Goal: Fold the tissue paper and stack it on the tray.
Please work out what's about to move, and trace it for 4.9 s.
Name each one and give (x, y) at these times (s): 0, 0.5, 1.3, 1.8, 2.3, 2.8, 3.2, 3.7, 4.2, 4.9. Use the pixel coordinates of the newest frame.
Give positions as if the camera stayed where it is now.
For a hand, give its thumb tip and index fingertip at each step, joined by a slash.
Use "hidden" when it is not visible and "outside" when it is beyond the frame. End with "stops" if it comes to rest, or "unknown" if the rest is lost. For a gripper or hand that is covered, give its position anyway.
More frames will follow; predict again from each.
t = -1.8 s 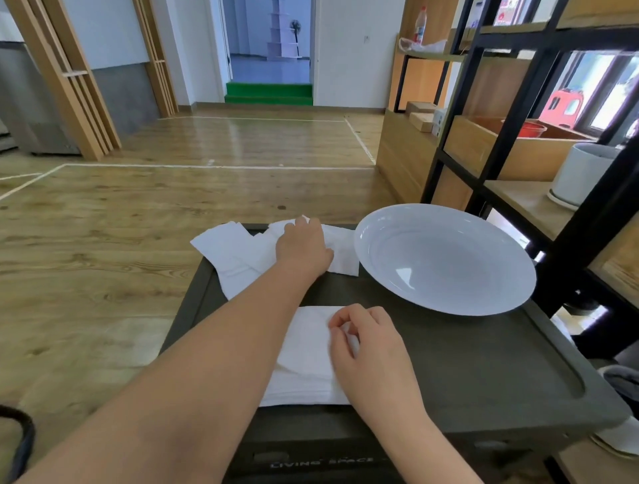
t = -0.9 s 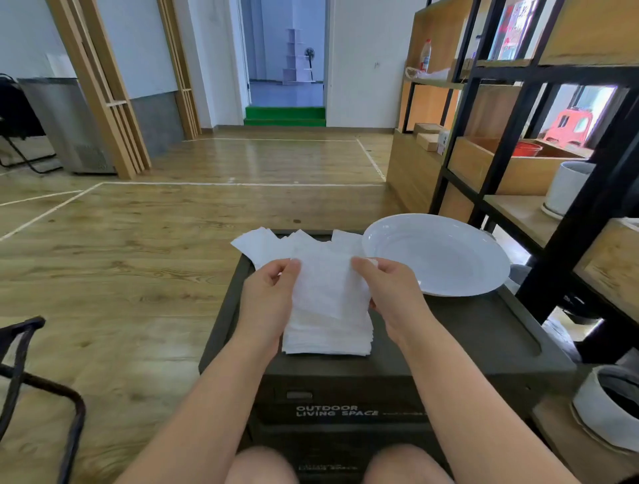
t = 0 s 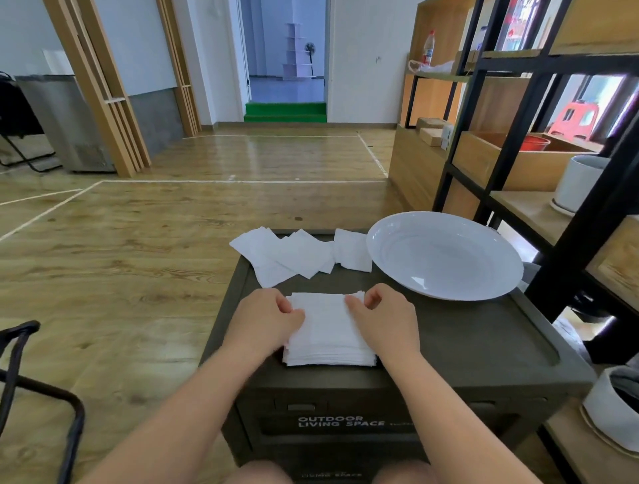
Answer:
white tissue: (352, 250) (355, 249) (336, 263) (339, 250) (326, 309) (327, 316) (327, 312) (327, 312) hidden hidden
white tissue: hidden hidden hidden hidden (314, 254) (314, 254) (317, 251) (318, 252) (343, 223) (331, 300)
left hand: (298, 308)/(288, 314) (342, 260)/(346, 237) (316, 250)/(338, 223) (307, 256)/(309, 257) (293, 293)/(293, 308) (295, 302)/(279, 292) (315, 270)/(308, 259) (296, 240)/(293, 245) (300, 210)/(314, 216) (301, 273)/(290, 297)
right hand: (351, 292)/(366, 308) (362, 296)/(365, 295) (336, 289)/(347, 238) (360, 241)/(351, 244) (354, 289)/(369, 315) (349, 301)/(364, 306) (369, 292)/(377, 291) (387, 283)/(382, 289) (343, 236)/(343, 229) (360, 276)/(369, 302)

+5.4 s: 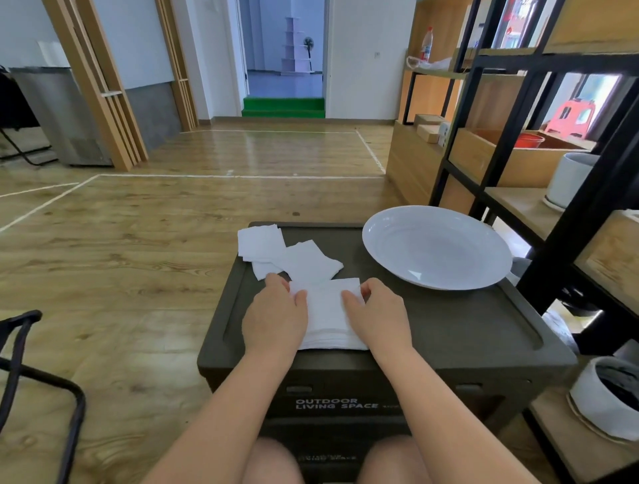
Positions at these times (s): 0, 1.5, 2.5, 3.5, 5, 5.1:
white tissue: (308, 262) (329, 223) (322, 303) (324, 299) hidden hidden
white tissue: hidden (307, 264) (307, 264) (348, 238) (317, 302) (318, 301)
left hand: (298, 284)/(283, 285) (311, 189)/(328, 198) (293, 293)/(284, 277) (340, 229)/(344, 232) (224, 255)/(230, 234) (225, 257)/(240, 237)
right hand: (348, 289)/(357, 297) (363, 252)/(390, 231) (344, 288)/(358, 299) (367, 273)/(374, 276) (346, 289)/(360, 291) (347, 288)/(361, 293)

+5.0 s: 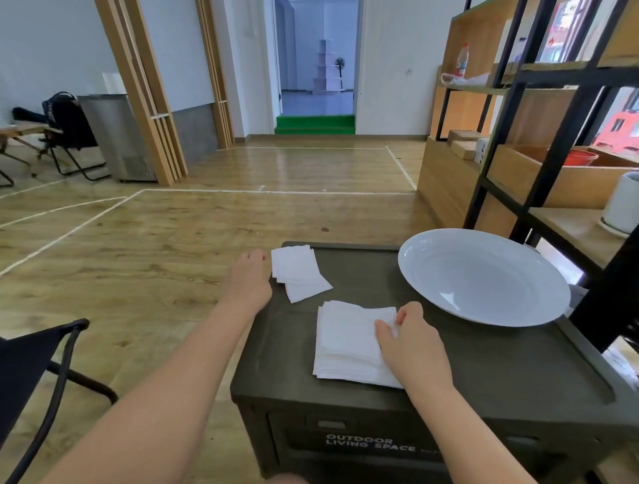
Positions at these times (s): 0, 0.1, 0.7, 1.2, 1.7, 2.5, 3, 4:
white tissue: (295, 263) (295, 263) (302, 261) (343, 251) (372, 279) (355, 326) (349, 329) hidden
white tissue: hidden hidden hidden hidden (296, 272) (296, 272) (301, 268) (355, 300)
left hand: (258, 276)/(264, 255) (259, 277)/(274, 257) (274, 268)/(296, 252) (324, 227)/(321, 233) (337, 270)/(344, 277) (319, 301)/(312, 334) (277, 291)/(286, 270) (326, 273)/(341, 264)
right hand: (383, 318)/(398, 321) (383, 317)/(398, 323) (385, 317)/(398, 324) (385, 292)/(406, 293) (393, 271)/(390, 270) (387, 301)/(396, 329) (380, 315)/(394, 327) (405, 268)/(386, 265)

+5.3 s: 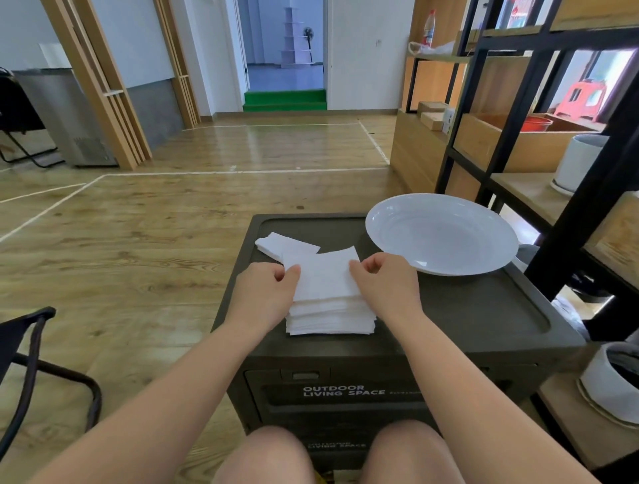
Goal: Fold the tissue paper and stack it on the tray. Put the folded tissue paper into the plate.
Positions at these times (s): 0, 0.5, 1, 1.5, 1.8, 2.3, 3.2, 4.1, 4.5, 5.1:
white tissue: (287, 247) (287, 247) (289, 249) (295, 224) (361, 220) (358, 234) (336, 254) (331, 291) hidden hidden
stack of folded white tissues: (330, 312) (330, 312) (330, 312) (330, 312) (330, 312) (330, 312) (330, 312) (332, 307) (332, 296) (329, 268)
left hand: (294, 262)/(276, 293) (303, 284)/(285, 309) (264, 243)/(251, 239) (293, 211)/(289, 218) (321, 215)/(337, 217) (276, 241)/(276, 241) (301, 225)/(309, 258) (309, 277)/(283, 305) (322, 270)/(301, 292) (324, 278)/(313, 244)
right hand: (354, 260)/(359, 278) (358, 279)/(361, 291) (354, 284)/(341, 282) (366, 272)/(357, 270) (402, 206)/(341, 234) (377, 242)/(371, 246) (355, 245)/(351, 260) (360, 278)/(371, 292) (362, 280)/(371, 291) (338, 280)/(343, 249)

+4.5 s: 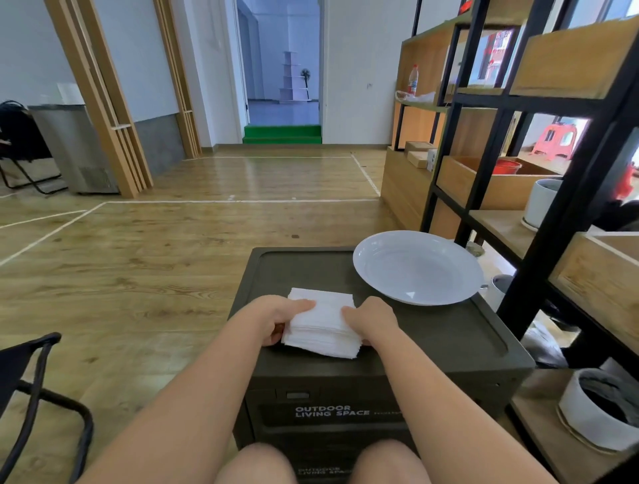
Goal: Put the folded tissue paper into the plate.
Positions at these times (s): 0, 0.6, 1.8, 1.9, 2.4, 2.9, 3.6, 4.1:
stack of folded white tissues: (321, 322) (319, 299) (326, 293) (335, 284) (417, 256) (420, 260) (350, 279) (338, 289)
large white plate: (417, 267) (417, 267) (417, 267) (417, 267) (417, 267) (413, 273) (346, 290) (334, 302)
left hand: (314, 299)/(296, 319) (315, 307)/(306, 277) (317, 279)/(319, 296) (321, 280)/(321, 296) (407, 244)/(393, 254) (409, 257)/(397, 259) (336, 275)/(325, 281) (324, 285)/(314, 291)
right hand: (348, 309)/(356, 318) (327, 308)/(331, 282) (331, 285)/(334, 286) (342, 276)/(344, 283) (422, 247)/(438, 259) (428, 258)/(443, 257) (361, 272)/(377, 277) (353, 284)/(366, 291)

